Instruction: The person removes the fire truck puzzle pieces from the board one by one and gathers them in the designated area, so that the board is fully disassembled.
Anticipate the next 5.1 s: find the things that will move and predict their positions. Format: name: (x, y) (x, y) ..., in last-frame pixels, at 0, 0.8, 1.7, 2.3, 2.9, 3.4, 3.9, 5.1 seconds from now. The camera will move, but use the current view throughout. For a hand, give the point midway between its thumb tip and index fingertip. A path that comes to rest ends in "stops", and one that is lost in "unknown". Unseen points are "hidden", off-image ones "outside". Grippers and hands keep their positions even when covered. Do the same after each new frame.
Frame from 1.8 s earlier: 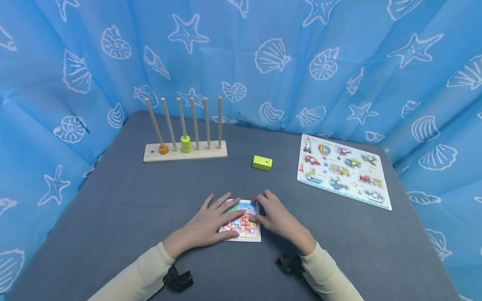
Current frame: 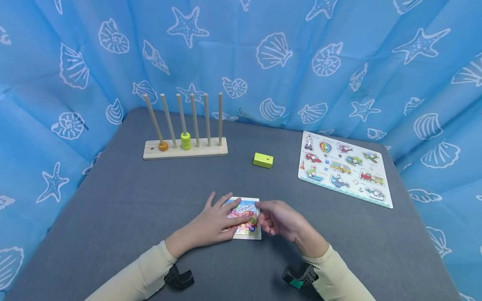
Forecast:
blue sky corner puzzle piece: (252, 206) (252, 206) (252, 204) (262, 201) (295, 205) (297, 207) (297, 207) (312, 211)
right hand: (258, 211) (262, 203) (257, 204) (268, 200) (301, 204) (304, 209) (307, 208) (321, 210)

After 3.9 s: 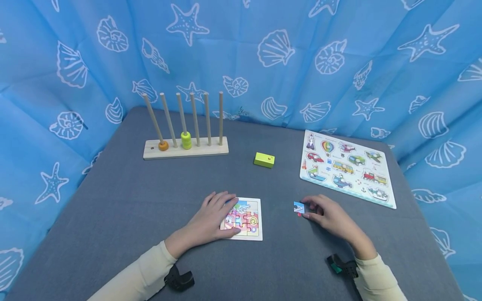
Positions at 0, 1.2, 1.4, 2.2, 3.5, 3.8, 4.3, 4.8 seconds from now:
blue sky corner puzzle piece: (299, 207) (314, 212) stops
red puzzle piece with yellow hose: (254, 220) (254, 220) (254, 220) (254, 220) (252, 219) (252, 219) (252, 218) (268, 210)
right hand: (308, 209) (323, 211) (306, 211) (260, 219) (259, 214) (258, 215) (258, 215) (277, 208)

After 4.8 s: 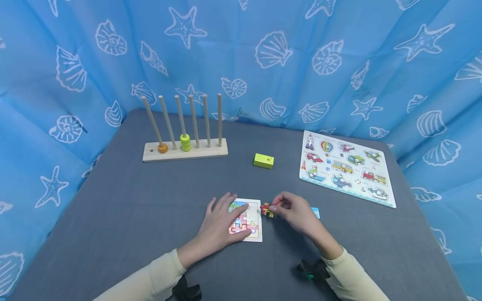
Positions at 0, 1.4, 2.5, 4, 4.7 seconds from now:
red puzzle piece with yellow hose: (268, 211) (317, 231) hidden (317, 233) (317, 233)
right hand: (276, 209) (323, 229) (305, 222) (258, 231) (259, 230)

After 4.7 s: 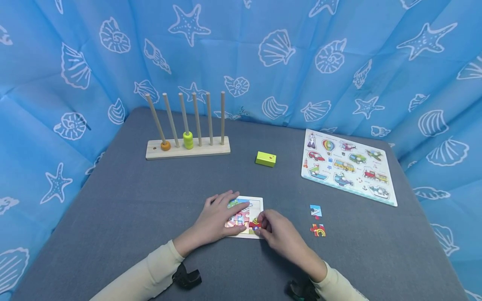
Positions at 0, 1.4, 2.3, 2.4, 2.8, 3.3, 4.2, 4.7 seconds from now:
red and yellow corner puzzle piece with wheel: (256, 226) (316, 231) (323, 246) stops
right hand: (262, 227) (324, 229) (329, 244) (329, 244) (330, 247) (330, 250) (263, 210) (253, 209)

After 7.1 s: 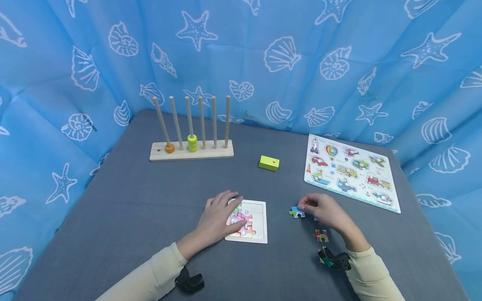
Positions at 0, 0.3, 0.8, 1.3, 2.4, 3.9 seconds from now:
right hand: (305, 208) (307, 208) (308, 215) (308, 207) (254, 220) (253, 215)

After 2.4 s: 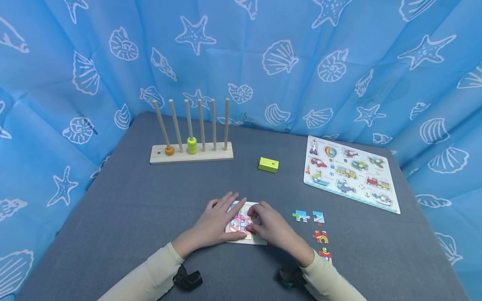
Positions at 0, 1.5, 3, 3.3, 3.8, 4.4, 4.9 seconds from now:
red and blue puzzle piece: (246, 222) (245, 220) (305, 234) stops
right hand: (253, 222) (253, 217) (311, 230) (309, 230) (313, 233) stops

